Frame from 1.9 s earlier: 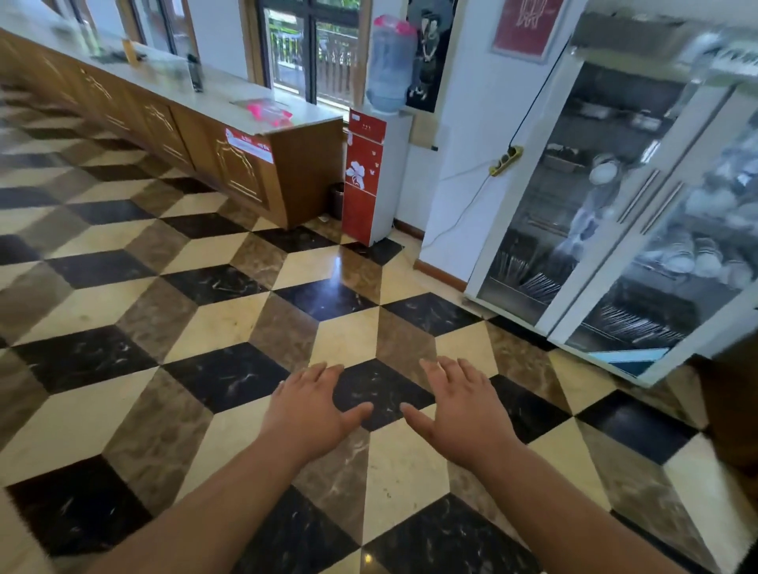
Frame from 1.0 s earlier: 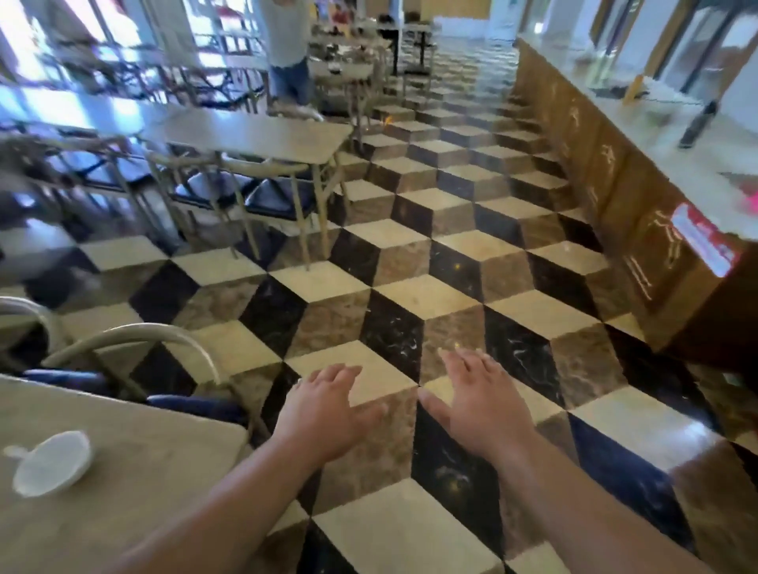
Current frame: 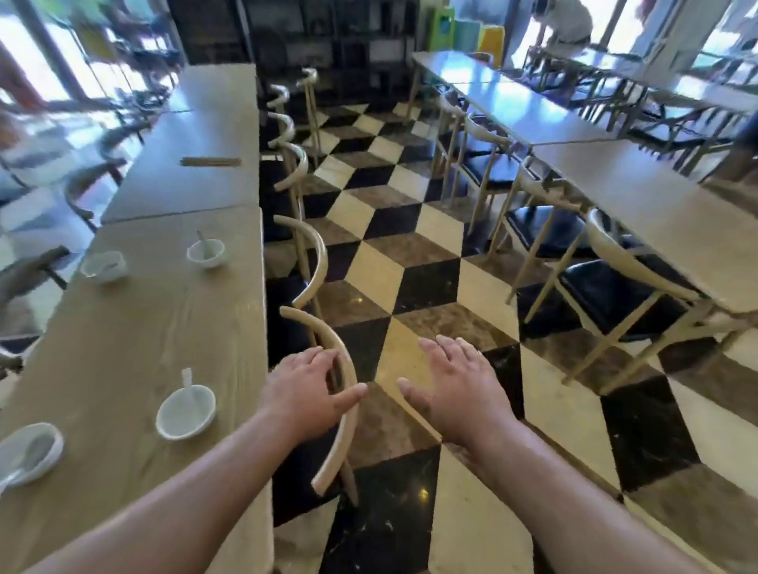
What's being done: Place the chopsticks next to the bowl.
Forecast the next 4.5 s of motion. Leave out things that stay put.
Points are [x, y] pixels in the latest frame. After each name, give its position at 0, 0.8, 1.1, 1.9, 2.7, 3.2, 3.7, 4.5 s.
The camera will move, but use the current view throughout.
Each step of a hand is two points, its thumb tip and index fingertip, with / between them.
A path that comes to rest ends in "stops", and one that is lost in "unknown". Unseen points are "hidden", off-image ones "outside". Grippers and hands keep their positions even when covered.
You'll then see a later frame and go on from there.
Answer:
left hand: [368, 383]/[338, 345] [423, 284]/[380, 274] [434, 231]/[401, 228] [382, 134]/[359, 134] [313, 110]/[294, 117] [262, 93]/[243, 101] [228, 119]/[217, 129] [217, 159]/[225, 161]
right hand: [401, 374]/[424, 332] [435, 268]/[431, 240] [442, 223]/[442, 204] [394, 131]/[394, 123] [316, 103]/[311, 100] [265, 87]/[258, 86] [229, 114]/[220, 119] [218, 160]/[216, 163]

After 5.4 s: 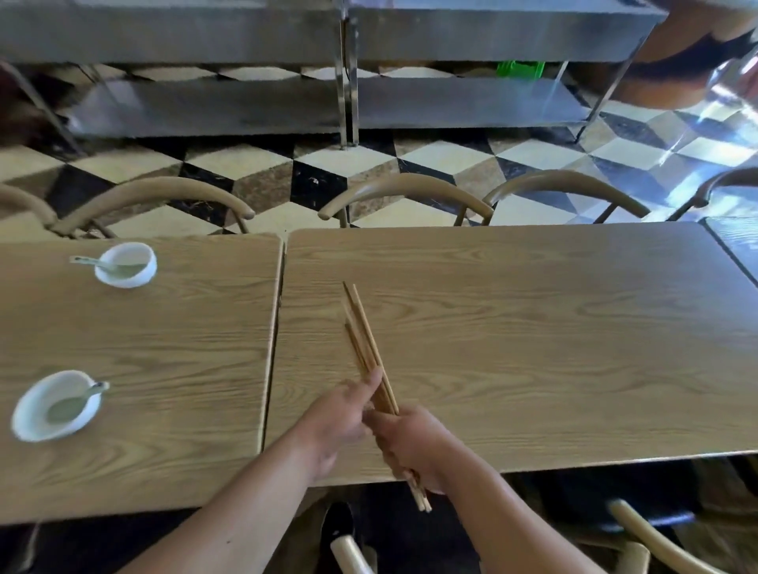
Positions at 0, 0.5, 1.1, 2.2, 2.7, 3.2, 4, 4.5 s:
bunch of wooden chopsticks: [381, 391] [179, 440] outside outside [20, 411] [10, 418] outside outside
pair of wooden chopsticks: hidden hidden hidden [4, 390] [145, 404] [136, 403] [118, 412] [118, 412]
left hand: [381, 369]/[388, 395] [144, 401]/[169, 426] outside outside outside/[14, 387] outside/[10, 393] outside outside
right hand: [365, 418]/[369, 434] [130, 466]/[145, 454] outside outside [123, 440]/[109, 457] [113, 448]/[122, 451] outside outside

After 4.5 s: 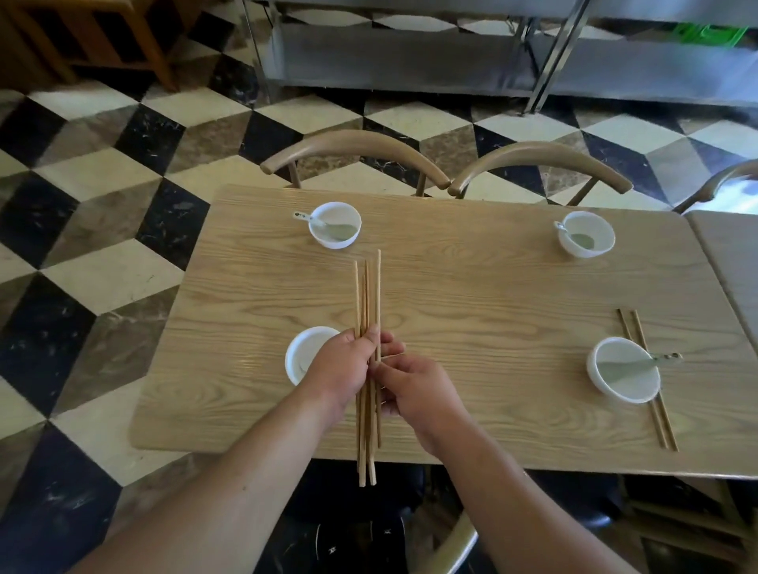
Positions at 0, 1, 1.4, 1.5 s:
bunch of wooden chopsticks: [366, 372] [349, 364] [343, 373] [337, 373]
pair of wooden chopsticks: [378, 353] [372, 379] [375, 374] [375, 374]
left hand: [375, 323]/[391, 340] [358, 325]/[370, 340] [351, 332]/[365, 346] [344, 331]/[360, 345]
right hand: [372, 366]/[366, 379] [377, 391]/[375, 399] [385, 380]/[389, 394] [406, 363]/[405, 382]

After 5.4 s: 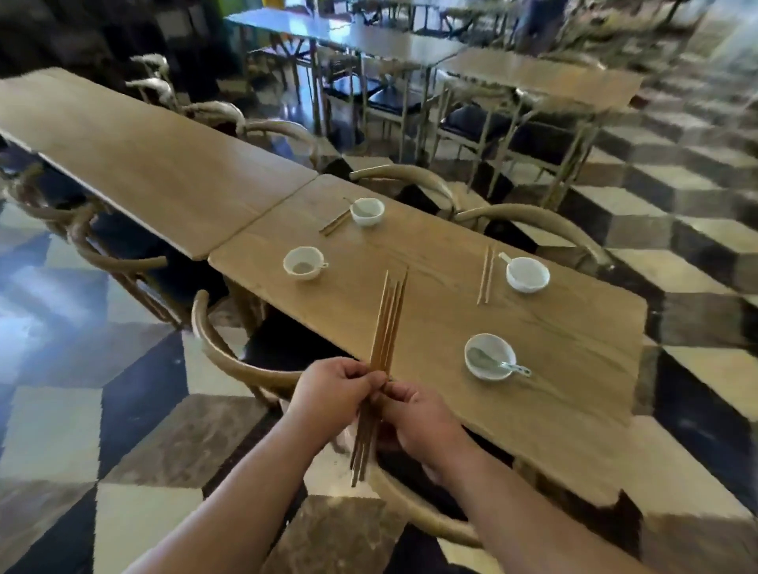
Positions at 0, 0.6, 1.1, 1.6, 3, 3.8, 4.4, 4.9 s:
bunch of wooden chopsticks: [378, 376] [522, 350] [509, 339] [498, 324] [335, 278] stops
pair of wooden chopsticks: hidden [540, 352] [532, 401] [513, 364] stops
left hand: [382, 373]/[385, 380] [529, 349]/[529, 359] [516, 336]/[515, 342] [505, 323]/[503, 329] [319, 286]/[327, 288] [312, 298]/[313, 300] stops
right hand: [373, 393]/[356, 399] [520, 366]/[509, 368] [523, 408]/[525, 411] [554, 386]/[551, 389] [324, 287]/[320, 290] [326, 290]/[326, 292] [326, 288]/[327, 291] [333, 291]/[342, 288]

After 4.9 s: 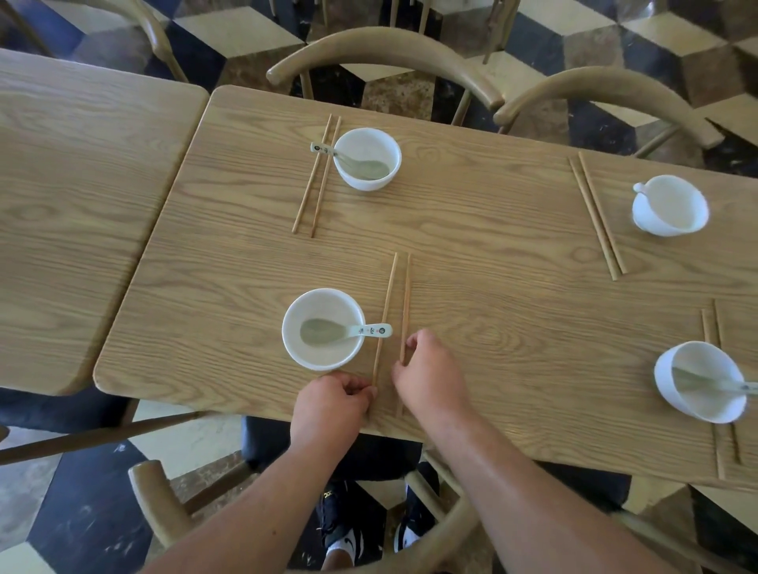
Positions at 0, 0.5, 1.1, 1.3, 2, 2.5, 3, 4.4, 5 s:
bunch of wooden chopsticks: [393, 331] [394, 333] [409, 342] [439, 344] [389, 334] stops
right hand: [400, 359]/[408, 344] [494, 325]/[480, 326] [436, 309]/[426, 322] [483, 328]/[482, 332] [382, 350]/[398, 348] [391, 385]/[396, 389] [387, 380]/[388, 388] stops

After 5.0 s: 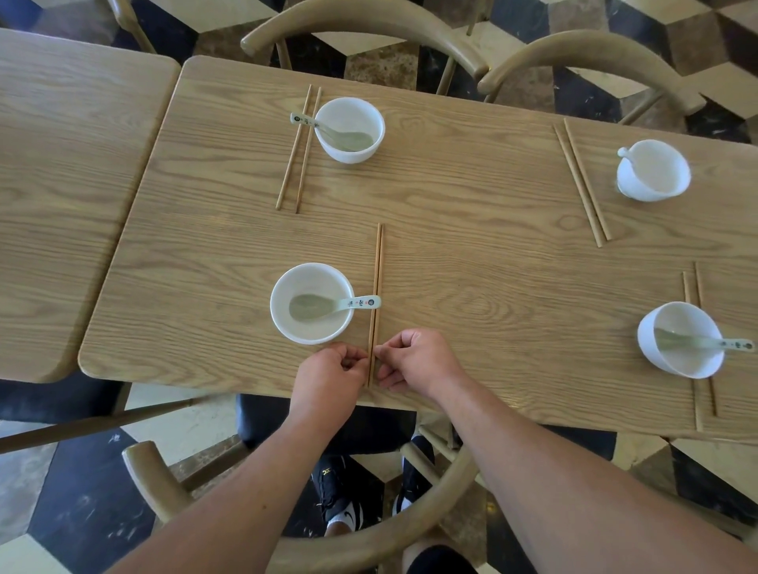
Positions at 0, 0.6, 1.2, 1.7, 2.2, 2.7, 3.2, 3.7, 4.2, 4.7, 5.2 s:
bunch of wooden chopsticks: [375, 305] [414, 308] [533, 320] [533, 320] [533, 320] [533, 320] [533, 320] hidden hidden hidden hidden
pair of wooden chopsticks: [699, 344] [699, 344] [699, 344] [711, 341] [710, 348] [717, 349] [725, 350] outside hidden hidden hidden
left hand: [364, 361]/[368, 363] [414, 372]/[416, 383] [730, 431]/[741, 442] [710, 407]/[697, 401] [698, 397]/[706, 400] [697, 398]/[700, 402] [703, 399]/[702, 401] outside outside outside outside
right hand: [375, 349]/[380, 357] [424, 353]/[423, 366] outside [734, 384]/[728, 377] [718, 401]/[705, 397] [715, 400]/[718, 399] [712, 397]/[713, 399] outside outside outside outside

